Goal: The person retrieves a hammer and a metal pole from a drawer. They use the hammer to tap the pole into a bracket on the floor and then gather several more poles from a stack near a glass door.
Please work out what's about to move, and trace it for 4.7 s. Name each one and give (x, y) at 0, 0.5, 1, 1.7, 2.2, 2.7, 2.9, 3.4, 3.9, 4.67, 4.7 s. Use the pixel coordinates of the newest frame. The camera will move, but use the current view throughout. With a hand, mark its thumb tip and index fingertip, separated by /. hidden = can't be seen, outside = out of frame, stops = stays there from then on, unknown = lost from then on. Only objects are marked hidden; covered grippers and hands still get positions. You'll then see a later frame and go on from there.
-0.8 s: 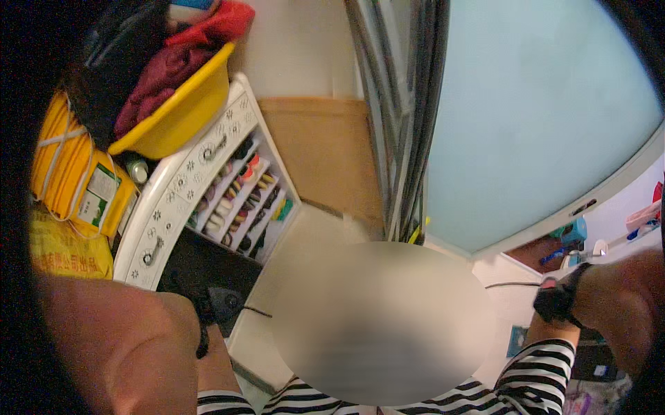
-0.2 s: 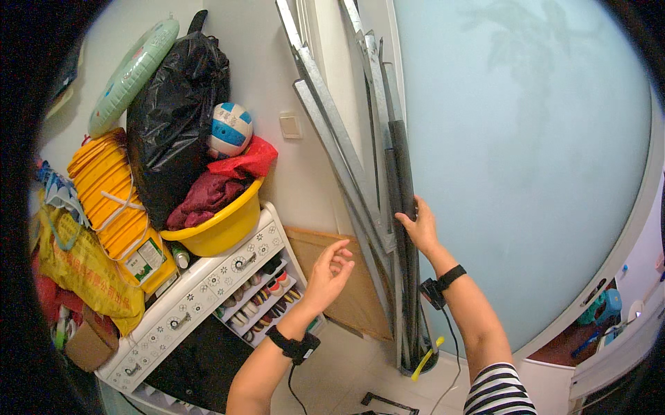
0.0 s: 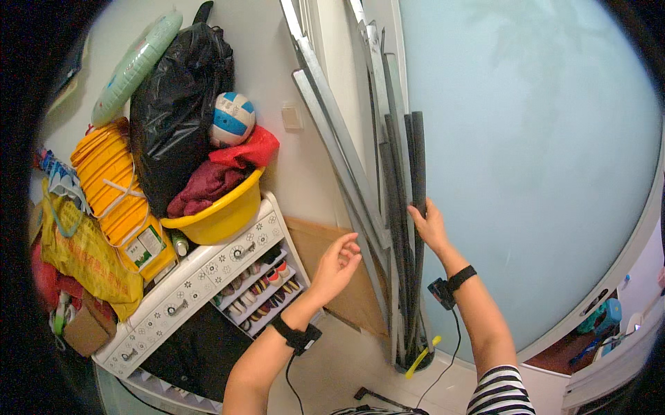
bunch of dark metal poles: (415, 228) (398, 235) (409, 240) (427, 257) (438, 245) (442, 241) (438, 243) (413, 241) (409, 241) stops
left hand: (359, 258)/(355, 236) (390, 226)/(379, 211) (403, 214)/(399, 206) (431, 220)/(427, 205) (433, 236)/(426, 220) (441, 237)/(430, 218) (439, 237)/(429, 220) (409, 226)/(397, 212) (405, 221)/(391, 215) (402, 226)/(399, 216) (403, 225)/(398, 215)
right hand: (409, 208)/(416, 199) (395, 216)/(404, 196) (406, 217)/(413, 202) (433, 229)/(427, 211) (436, 242)/(434, 228) (440, 258)/(437, 236) (435, 259)/(435, 234) (413, 251)/(416, 223) (410, 246)/(417, 241) stops

